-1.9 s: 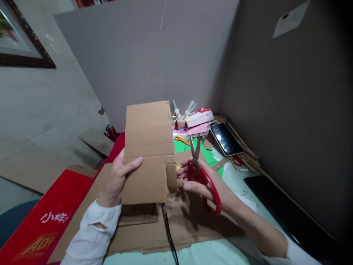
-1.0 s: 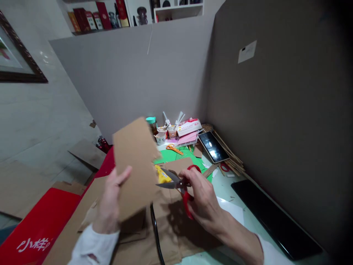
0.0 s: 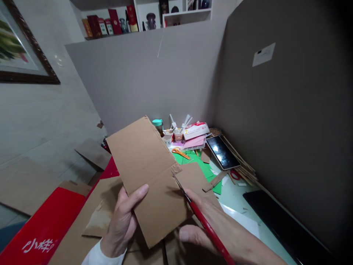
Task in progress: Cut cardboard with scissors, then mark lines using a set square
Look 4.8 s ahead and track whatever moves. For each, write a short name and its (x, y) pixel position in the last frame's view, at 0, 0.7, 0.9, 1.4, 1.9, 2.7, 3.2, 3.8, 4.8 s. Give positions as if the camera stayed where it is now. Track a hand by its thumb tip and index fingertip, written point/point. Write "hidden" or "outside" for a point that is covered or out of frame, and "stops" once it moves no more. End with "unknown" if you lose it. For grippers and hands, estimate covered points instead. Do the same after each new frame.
red-handled scissors: (196, 210) (195, 209) (194, 210) (192, 209) (193, 206) (194, 205) (191, 206) (196, 208) (195, 201)
creased brown cardboard sheet: (147, 180) (155, 187) (155, 188) (152, 194) (151, 190) (157, 196) (157, 200) (161, 204) (163, 206)
left hand: (149, 185)/(142, 170) (160, 191)/(149, 175) (160, 193)/(151, 176) (152, 185)/(150, 181) (158, 190)/(148, 177) (162, 195)/(150, 179) (151, 185)/(145, 176) (155, 190)/(147, 177) (159, 194)/(148, 179)
right hand: (178, 236)/(174, 190) (178, 208)/(178, 202) (176, 205)/(185, 212) (174, 206)/(193, 218) (172, 201)/(182, 196) (174, 200)/(183, 181) (171, 204)/(182, 172) (173, 206)/(180, 169) (175, 196)/(176, 186)

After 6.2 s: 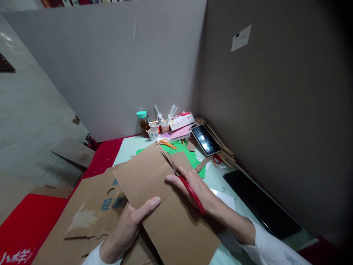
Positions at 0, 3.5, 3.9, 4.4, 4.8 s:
red-handled scissors: (183, 180) (192, 195) (179, 190) (175, 193) (173, 191)
creased brown cardboard sheet: (163, 205) (130, 209) (131, 204) (128, 209) (126, 208)
left hand: (155, 194)/(156, 179) (131, 179)/(138, 161) (134, 179)/(140, 167) (131, 183)/(138, 167) (130, 183)/(137, 168)
right hand: (165, 176)/(165, 172) (170, 208)/(184, 199) (160, 196)/(181, 198) (158, 196)/(177, 200) (168, 208)/(166, 190)

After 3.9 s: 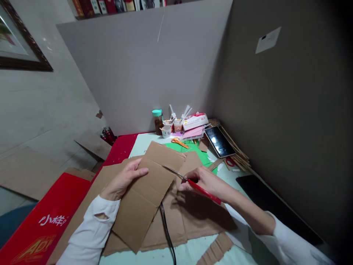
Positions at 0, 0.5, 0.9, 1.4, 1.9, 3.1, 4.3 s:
red-handled scissors: (193, 184) (188, 187) (186, 185) (183, 185) (185, 188) (190, 190) (238, 142)
creased brown cardboard sheet: (148, 191) (146, 193) (144, 192) (144, 194) (145, 196) (155, 202) (180, 143)
left hand: (152, 170)/(156, 160) (149, 173)/(154, 161) (149, 173)/(154, 161) (147, 172)/(152, 162) (149, 174)/(154, 163) (157, 181)/(163, 168) (136, 155)/(136, 150)
right hand: (175, 187)/(193, 192) (173, 188)/(189, 194) (181, 200)/(179, 184) (175, 189)/(185, 190) (172, 192)/(188, 198) (171, 197)/(163, 177) (218, 143)/(220, 138)

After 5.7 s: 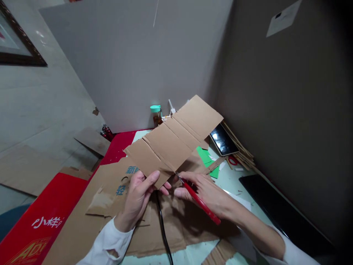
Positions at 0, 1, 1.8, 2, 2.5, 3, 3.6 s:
red-handled scissors: (191, 192) (189, 192) (189, 181) (193, 181) (209, 162) (225, 153) (219, 158)
creased brown cardboard sheet: (175, 140) (170, 156) (185, 145) (202, 156) (202, 156) (202, 156) (185, 153)
small cardboard rectangle: hidden (155, 169) (181, 193) (169, 180) (170, 146) (189, 136) hidden
left hand: (163, 173)/(160, 176) (167, 177)/(168, 176) (192, 201)/(189, 196) (176, 189)/(172, 188) (166, 145)/(166, 146) (186, 135)/(184, 133) (171, 135)/(169, 136)
right hand: (171, 190)/(181, 192) (169, 186)/(183, 200) (168, 180)/(182, 185) (174, 177)/(187, 184) (196, 151)/(195, 154) (213, 142)/(211, 144) (206, 146)/(206, 148)

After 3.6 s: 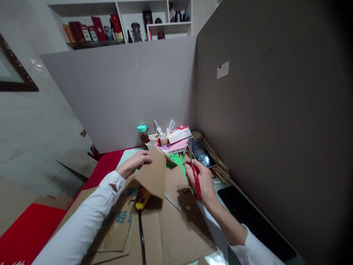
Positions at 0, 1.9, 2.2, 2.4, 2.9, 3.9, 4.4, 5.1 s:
red-handled scissors: (194, 173) (171, 201) (172, 200) (172, 200) (173, 200) (167, 207) (168, 208) (170, 205)
creased brown cardboard sheet: (153, 173) hidden (106, 184) (108, 185) (114, 186) (110, 198) (112, 192) (112, 204)
right hand: (182, 163)/(184, 164) (151, 203)/(157, 197) unknown

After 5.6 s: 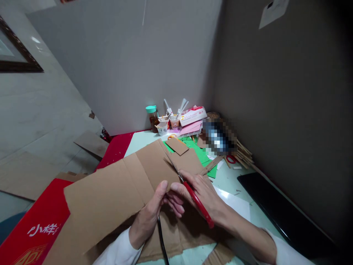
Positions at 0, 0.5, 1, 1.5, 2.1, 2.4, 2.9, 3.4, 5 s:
red-handled scissors: (189, 188) (198, 191) (183, 207) (190, 208) (191, 198) (191, 198) (190, 197) (188, 200) (200, 175)
creased brown cardboard sheet: (124, 195) (127, 211) (124, 231) (135, 222) (143, 216) (145, 216) (147, 218) (148, 229) (131, 224)
left hand: (166, 182)/(182, 203) (105, 183)/(118, 180) (141, 192)/(150, 177) (151, 190)/(159, 177) (162, 183)/(169, 174) (163, 185)/(171, 177) (168, 188)/(176, 180) (172, 194)/(176, 192) (121, 166)/(127, 162)
right hand: (171, 183)/(180, 191) (176, 195)/(196, 198) (166, 223)/(173, 200) (166, 223)/(169, 196) (171, 208)/(179, 196) (172, 200)/(180, 197) (170, 198)/(179, 197) (169, 201)/(177, 198) (185, 178)/(182, 174)

